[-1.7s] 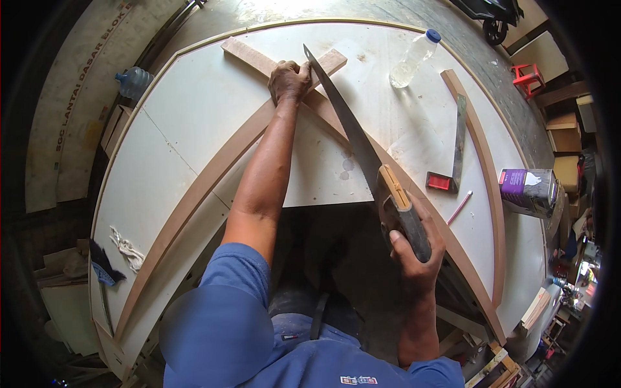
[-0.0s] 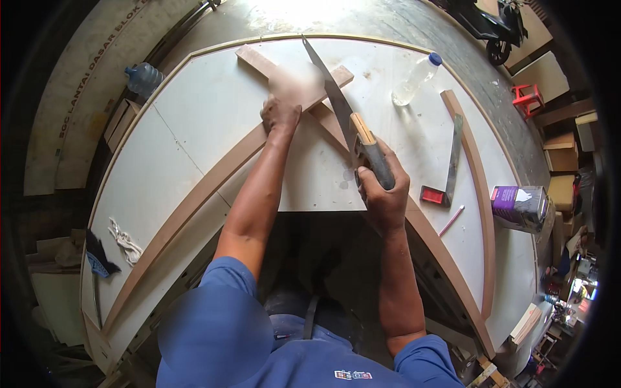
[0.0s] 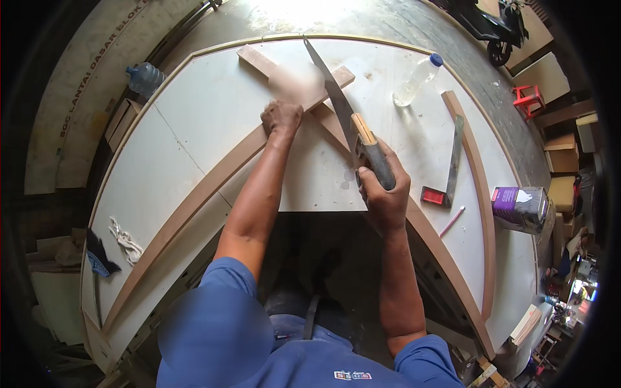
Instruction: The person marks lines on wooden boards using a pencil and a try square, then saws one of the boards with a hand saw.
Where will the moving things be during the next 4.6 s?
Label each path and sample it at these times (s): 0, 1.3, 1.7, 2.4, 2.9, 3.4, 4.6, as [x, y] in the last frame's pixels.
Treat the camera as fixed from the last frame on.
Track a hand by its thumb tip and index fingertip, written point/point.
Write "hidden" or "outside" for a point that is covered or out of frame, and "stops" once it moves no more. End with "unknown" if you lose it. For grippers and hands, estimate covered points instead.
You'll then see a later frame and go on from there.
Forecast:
hand saw with wooden handle: [348, 117] [345, 107] [364, 170] [344, 113] [353, 148] [361, 172] [352, 137]
right hand: [366, 173]/[370, 143] [363, 169]/[367, 143] [381, 235]/[390, 202] [363, 173]/[369, 147] [372, 214]/[381, 181] [375, 235]/[385, 202] [376, 202]/[382, 169]

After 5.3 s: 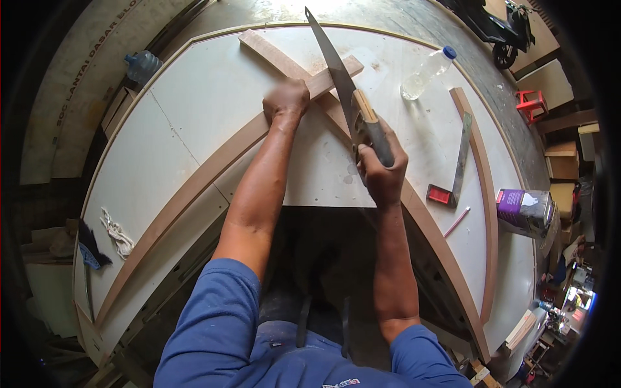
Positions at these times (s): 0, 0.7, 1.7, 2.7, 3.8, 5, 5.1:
hand saw with wooden handle: [348, 94] [365, 153] [362, 118] [354, 105] [364, 127] [376, 176] [366, 139]
right hand: [367, 159]/[372, 133] [382, 223]/[391, 190] [387, 183]/[391, 151] [374, 172]/[379, 144] [384, 197]/[391, 165] [396, 245]/[405, 209] [386, 209]/[394, 177]

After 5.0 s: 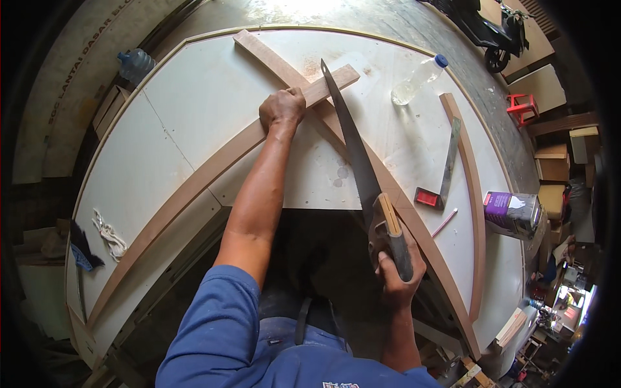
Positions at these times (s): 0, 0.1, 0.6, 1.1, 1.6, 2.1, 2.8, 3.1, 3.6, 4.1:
hand saw with wooden handle: [366, 181] [356, 145] [358, 152] [363, 159] [365, 162] [368, 163] [347, 105] [367, 174] [369, 184] [371, 184]
right hand: [385, 248]/[393, 213] [375, 213]/[383, 182] [379, 217]/[386, 185] [384, 226]/[392, 193] [387, 231]/[393, 198] [392, 224]/[397, 194] [367, 166]/[371, 142] [386, 237]/[394, 206] [389, 251]/[397, 217] [388, 251]/[396, 222]

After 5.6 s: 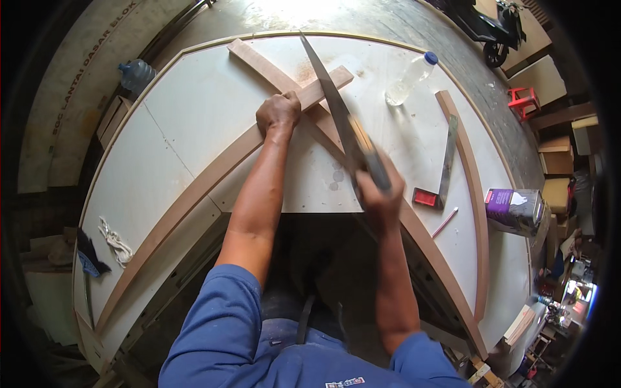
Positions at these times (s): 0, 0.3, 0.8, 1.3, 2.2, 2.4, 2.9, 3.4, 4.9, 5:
hand saw with wooden handle: [344, 118] [352, 145] [364, 176] [368, 182] [345, 115] [368, 182] [365, 181] [363, 165] [348, 118] [367, 177]
right hand: [367, 179]/[369, 154] [376, 206]/[379, 177] [385, 238]/[391, 207] [389, 248]/[394, 216] [366, 172]/[368, 147] [391, 251]/[396, 220] [385, 245]/[391, 214] [383, 230]/[388, 197] [369, 174]/[370, 151] [387, 239]/[391, 209]

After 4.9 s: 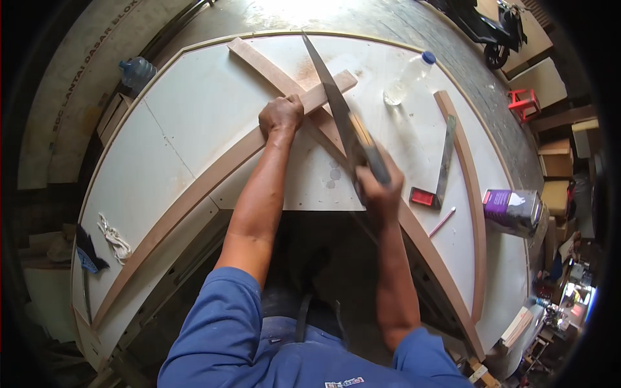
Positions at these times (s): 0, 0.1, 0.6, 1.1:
hand saw with wooden handle: [345, 116] [364, 176] [367, 177] [361, 148]
right hand: [366, 172]/[367, 150] [383, 237]/[388, 207] [389, 243]/[394, 210] [385, 209]/[391, 178]

